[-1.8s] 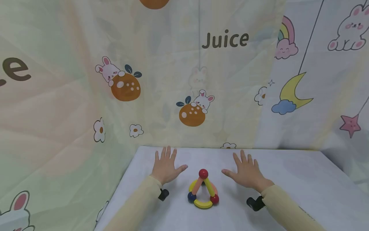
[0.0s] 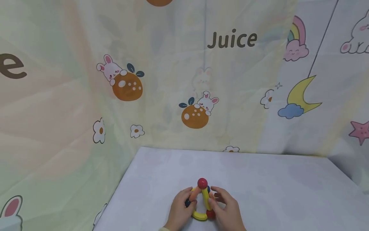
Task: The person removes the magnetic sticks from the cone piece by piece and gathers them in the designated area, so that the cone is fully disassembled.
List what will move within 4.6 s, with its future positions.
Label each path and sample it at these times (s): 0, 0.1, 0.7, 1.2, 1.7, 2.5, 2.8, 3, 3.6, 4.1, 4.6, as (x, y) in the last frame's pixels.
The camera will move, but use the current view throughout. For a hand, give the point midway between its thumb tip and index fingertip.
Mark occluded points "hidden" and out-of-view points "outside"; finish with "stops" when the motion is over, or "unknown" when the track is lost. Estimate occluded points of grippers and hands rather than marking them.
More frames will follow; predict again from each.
red magnetic ball: (202, 184) (202, 184) (196, 187) (200, 180) (222, 176) (218, 174) stops
red magnetic ball: (211, 214) (211, 215) (202, 220) (202, 220) (202, 220) (202, 219) (202, 220) (202, 219) (196, 216) (192, 220) (188, 220)
straight yellow magnetic stick: hidden hidden hidden hidden (200, 192) (199, 191) (200, 191) (200, 190) (209, 186) (219, 198) (217, 207)
straight pink magnetic stick: (195, 193) (195, 193) (190, 194) (190, 192) (189, 193) (189, 192) (189, 193) (188, 193) (180, 191) (167, 191) (164, 191)
straight yellow magnetic stick: (206, 200) (206, 200) (201, 200) (197, 200) (197, 202) (198, 202) (197, 202) (197, 201) (190, 200) (186, 202) hidden
curved pink magnetic stick: hidden hidden hidden (208, 212) (207, 206) (208, 206) (207, 206) (206, 205) (203, 205) (204, 212) (199, 214)
dark blue magnetic ball: (208, 189) (208, 189) hidden hidden (203, 193) (202, 193) (202, 193) (203, 192) (199, 192) (203, 198) (201, 200)
dark blue magnetic ball: (188, 203) (188, 203) hidden hidden hidden hidden hidden hidden (180, 199) (181, 197) hidden
curved yellow magnetic stick: (199, 216) (199, 216) hidden hidden (194, 222) (194, 221) (194, 221) (194, 221) (187, 217) (181, 212) hidden
left hand: (198, 198) (198, 198) (201, 193) (200, 194) (200, 195) (201, 194) (200, 195) (200, 194) (188, 189) (166, 184) (191, 190)
right hand: (210, 193) (208, 189) (194, 189) (197, 181) (222, 177) (222, 174) (218, 177) (203, 187) (210, 185) (225, 197) (219, 210)

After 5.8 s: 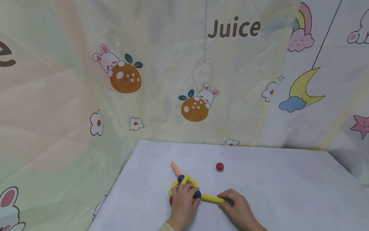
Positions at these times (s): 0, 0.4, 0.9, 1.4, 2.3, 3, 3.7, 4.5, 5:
red magnetic ball: (171, 200) (171, 200) (169, 198) (169, 197) (169, 197) (169, 192) (177, 176) (182, 173) (182, 173)
straight yellow magnetic stick: (213, 199) (213, 198) (234, 185) (246, 170) stops
straight pink magnetic stick: (175, 169) (176, 169) (175, 167) (176, 167) (176, 167) (186, 167) (209, 184) (205, 198) (206, 197)
dark blue magnetic ball: (197, 195) (197, 195) (195, 193) (195, 193) (195, 193) (192, 198) (180, 194) (167, 189) (167, 189)
dark blue magnetic ball: (181, 178) (181, 178) (180, 177) (180, 177) (180, 177) (185, 177) (195, 187) (190, 192) (191, 192)
curved yellow magnetic stick: (172, 187) (172, 187) (171, 185) (171, 184) (171, 184) (175, 181) (191, 196) hidden hidden
left hand: (202, 197) (202, 197) (199, 196) (199, 194) (200, 195) (198, 198) (186, 199) (195, 192) (196, 194)
right hand: (219, 202) (219, 202) (241, 187) (255, 173) (258, 170) (219, 194) (223, 189) (212, 202) (212, 200)

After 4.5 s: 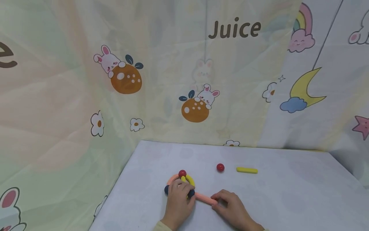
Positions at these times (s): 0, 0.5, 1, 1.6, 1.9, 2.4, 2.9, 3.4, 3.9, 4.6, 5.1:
red magnetic ball: (183, 174) (183, 174) (181, 173) (181, 173) (181, 172) (180, 173) (181, 173) (184, 173) (198, 184) hidden hidden
straight pink magnetic stick: (206, 199) (206, 198) (217, 193) (246, 181) (249, 179) stops
straight yellow magnetic stick: (184, 180) (185, 181) (182, 179) (181, 179) (181, 179) (182, 179) (182, 186) (182, 184) (188, 187) (200, 188) (203, 191)
curved pink magnetic stick: (172, 178) (172, 178) (171, 177) (171, 177) (171, 177) (171, 176) (171, 176) (174, 176) (188, 178) (189, 182) (191, 183)
dark blue magnetic ball: (167, 190) (167, 190) (165, 188) (166, 187) (166, 188) (165, 187) (164, 187) (167, 184) (177, 179) (179, 182) (180, 182)
curved yellow magnetic stick: (191, 181) (191, 181) (189, 180) (189, 180) (189, 179) (188, 180) (189, 180) (191, 181) (184, 184) (172, 189) (173, 189)
left hand: (195, 193) (197, 195) (194, 193) (193, 193) (193, 193) (193, 193) (189, 184) (186, 186) (188, 187) (200, 192) (200, 196)
right hand: (212, 203) (212, 201) (225, 194) (255, 182) (259, 180) (258, 179) (263, 180) (245, 191) (218, 197) (200, 194) (204, 191)

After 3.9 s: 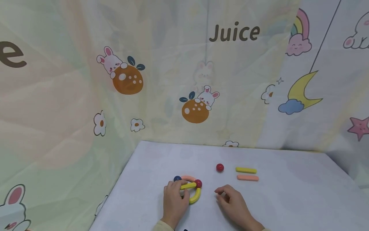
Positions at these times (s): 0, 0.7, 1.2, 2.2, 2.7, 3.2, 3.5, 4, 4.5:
red magnetic ball: (198, 184) hidden hidden (196, 195) stops
straight yellow magnetic stick: (189, 186) (200, 187) (203, 190) (212, 196) (222, 192) (245, 186) (249, 186) stops
curved yellow magnetic stick: (184, 184) (172, 188) (173, 189) (171, 188) (169, 188) (169, 187) (169, 187) (169, 187) (172, 184)
left hand: (188, 187) (200, 192) (200, 196) (200, 196) (198, 195) (199, 194) (198, 194) (197, 194) (197, 203)
right hand: (218, 196) (200, 194) (204, 190) (219, 199) (230, 195) (253, 189) (258, 188) (260, 187) (252, 190)

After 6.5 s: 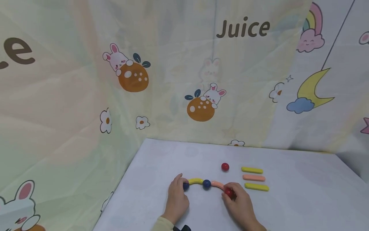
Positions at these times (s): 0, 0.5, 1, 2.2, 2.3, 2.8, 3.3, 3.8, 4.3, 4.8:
red magnetic ball: (229, 192) (220, 197) (212, 202) (213, 169) stops
curved pink magnetic stick: (218, 185) (210, 188) (202, 194) (199, 193) (200, 193) (200, 193) (199, 193) (202, 194) (208, 191) (211, 192)
dark blue magnetic ball: (206, 184) (198, 188) hidden hidden hidden hidden hidden hidden (196, 192) (194, 190)
dark blue magnetic ball: (186, 185) (177, 186) (168, 186) (165, 186) (165, 185) (165, 185) (165, 185) (167, 185) (174, 185) (171, 185)
curved yellow magnetic stick: (196, 181) (189, 182) (176, 185) (173, 184) (173, 184) (173, 184) (172, 184) (174, 184) hidden hidden
curved yellow magnetic stick: (179, 196) (164, 191) (156, 191) (153, 191) (152, 191) (153, 191) (153, 190) (154, 190) (162, 191) (161, 192)
left hand: (185, 190) (190, 186) (201, 194) (198, 193) (198, 193) (198, 193) (198, 193) (200, 194) (200, 192) (197, 189)
right hand: (224, 192) (217, 197) (209, 203) (215, 171) (214, 170) (214, 168) (216, 170) (209, 194) (213, 194) (218, 195)

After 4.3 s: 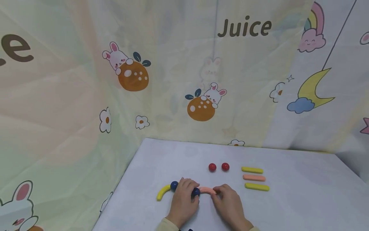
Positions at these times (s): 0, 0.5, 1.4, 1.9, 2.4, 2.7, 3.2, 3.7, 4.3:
curved pink magnetic stick: (208, 191) (212, 192) (240, 193) stops
dark blue magnetic ball: (196, 192) (194, 190) (194, 189) (194, 189) (201, 191) (206, 198) (210, 202) (212, 205) (215, 177)
curved yellow magnetic stick: hidden hidden hidden (186, 183) (190, 186) (195, 191) stops
curved yellow magnetic stick: (163, 191) (161, 192) (161, 192) (160, 194) (165, 201) (167, 205) (170, 209) (167, 208) (167, 208)
left hand: (201, 192) (197, 189) (197, 190) (195, 186) (188, 188) (194, 191) (200, 195) (197, 194) (196, 193)
right hand: (213, 194) (218, 195) (247, 195) (248, 193) (240, 195) (225, 204) (210, 203) (210, 205) (216, 178)

